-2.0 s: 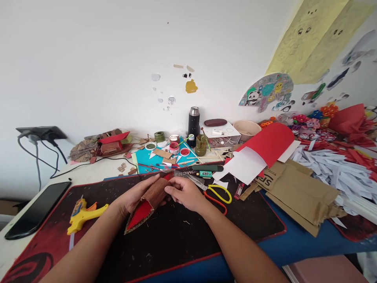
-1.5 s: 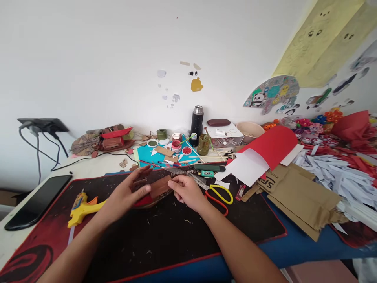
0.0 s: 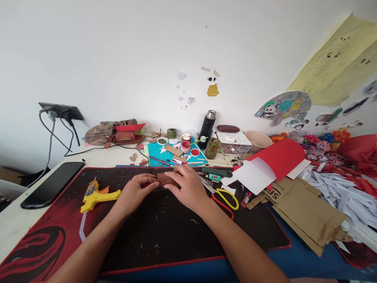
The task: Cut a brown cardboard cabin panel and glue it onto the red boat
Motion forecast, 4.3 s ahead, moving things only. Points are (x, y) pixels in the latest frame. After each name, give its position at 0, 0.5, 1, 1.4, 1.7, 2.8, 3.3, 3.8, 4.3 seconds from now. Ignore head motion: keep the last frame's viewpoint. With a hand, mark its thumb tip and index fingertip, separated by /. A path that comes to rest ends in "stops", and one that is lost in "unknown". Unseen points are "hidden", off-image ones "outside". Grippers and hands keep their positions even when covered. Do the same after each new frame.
left hand: (162, 182)/(159, 186) (162, 184)/(159, 185) (161, 185)/(159, 186) (161, 185)/(158, 186) (161, 186)/(158, 186) (161, 185)/(159, 187) (162, 189)/(159, 185) (160, 186)/(160, 186) (163, 188)/(161, 187)
right hand: (165, 184)/(165, 175) (162, 186)/(159, 175) (161, 186)/(159, 177) (162, 185)/(159, 177) (162, 185)/(160, 177) (163, 185)/(161, 174) (188, 171)/(185, 176) (178, 180)/(175, 180) (177, 178)/(175, 183)

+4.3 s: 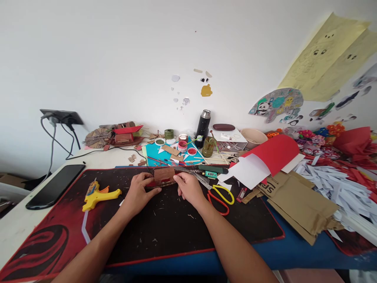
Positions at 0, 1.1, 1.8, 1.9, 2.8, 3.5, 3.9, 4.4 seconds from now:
right hand: (173, 176)/(173, 181) (173, 178)/(170, 181) (174, 180)/(172, 183) (174, 180)/(172, 183) (173, 182)/(171, 185) (171, 185)/(170, 187) stops

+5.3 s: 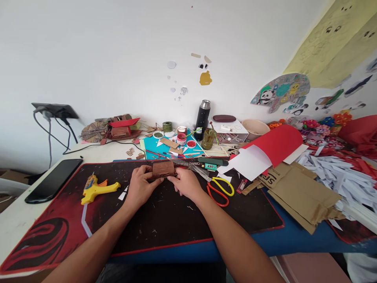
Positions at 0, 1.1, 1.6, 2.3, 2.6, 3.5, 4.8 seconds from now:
left hand: (162, 176)/(160, 176) (160, 176)/(158, 178) (157, 176)/(155, 177) (156, 175)/(154, 178) (157, 175)/(155, 178) (160, 182)/(157, 181) (156, 177)/(156, 168)
right hand: (169, 178)/(169, 180) (169, 177)/(170, 179) (171, 175)/(172, 179) (173, 175)/(171, 174) (173, 173)/(171, 174) (174, 168)/(171, 170) (177, 172)/(175, 171)

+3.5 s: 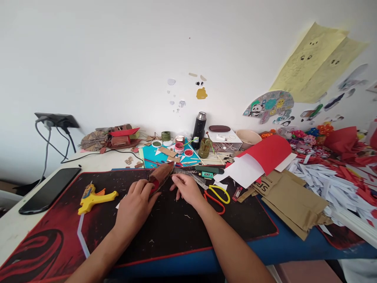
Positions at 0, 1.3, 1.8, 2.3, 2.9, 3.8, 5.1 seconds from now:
left hand: (158, 191)/(155, 190) (155, 186)/(154, 177) (153, 179)/(151, 180) (154, 184)/(154, 179) (155, 183)/(155, 183) stops
right hand: (172, 177)/(169, 178) (175, 180)/(173, 179) (183, 171)/(181, 173) (171, 182)/(171, 176) (170, 185)/(169, 188) stops

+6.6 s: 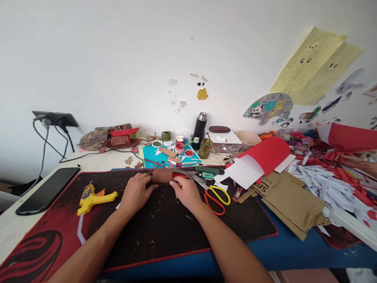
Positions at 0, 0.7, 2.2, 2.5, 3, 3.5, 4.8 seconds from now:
red boat with brown cardboard cabin: (162, 176) (162, 176) (155, 167) (157, 170) (164, 170) (161, 173) (160, 175)
left hand: (156, 184)/(154, 184) (154, 183)/(154, 183) (146, 175)/(147, 173) (149, 177)/(149, 175) (146, 173)/(147, 165) (149, 175)/(144, 163) (136, 167)/(133, 170)
right hand: (171, 182)/(170, 187) (171, 182)/(168, 186) (192, 164)/(187, 170) (187, 166)/(181, 169) (180, 171)/(179, 173) (180, 169)/(178, 174) (213, 167)/(210, 175)

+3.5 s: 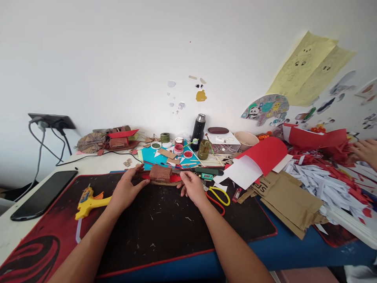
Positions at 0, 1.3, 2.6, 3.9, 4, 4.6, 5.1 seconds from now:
small red and white paper strip: hidden hidden hidden (229, 156) (232, 158) (195, 171) (163, 167)
left hand: (148, 177)/(143, 164) (135, 169)/(132, 172) (139, 176)/(142, 181) (145, 180)/(147, 186) (146, 181)/(147, 186) (151, 182)/(154, 180) (147, 180)/(152, 176)
right hand: (179, 171)/(178, 175) (213, 168)/(210, 176) (237, 173)/(239, 171) (230, 152)/(229, 153) (234, 148)/(232, 149) (207, 152)/(208, 159) (178, 154)/(175, 163)

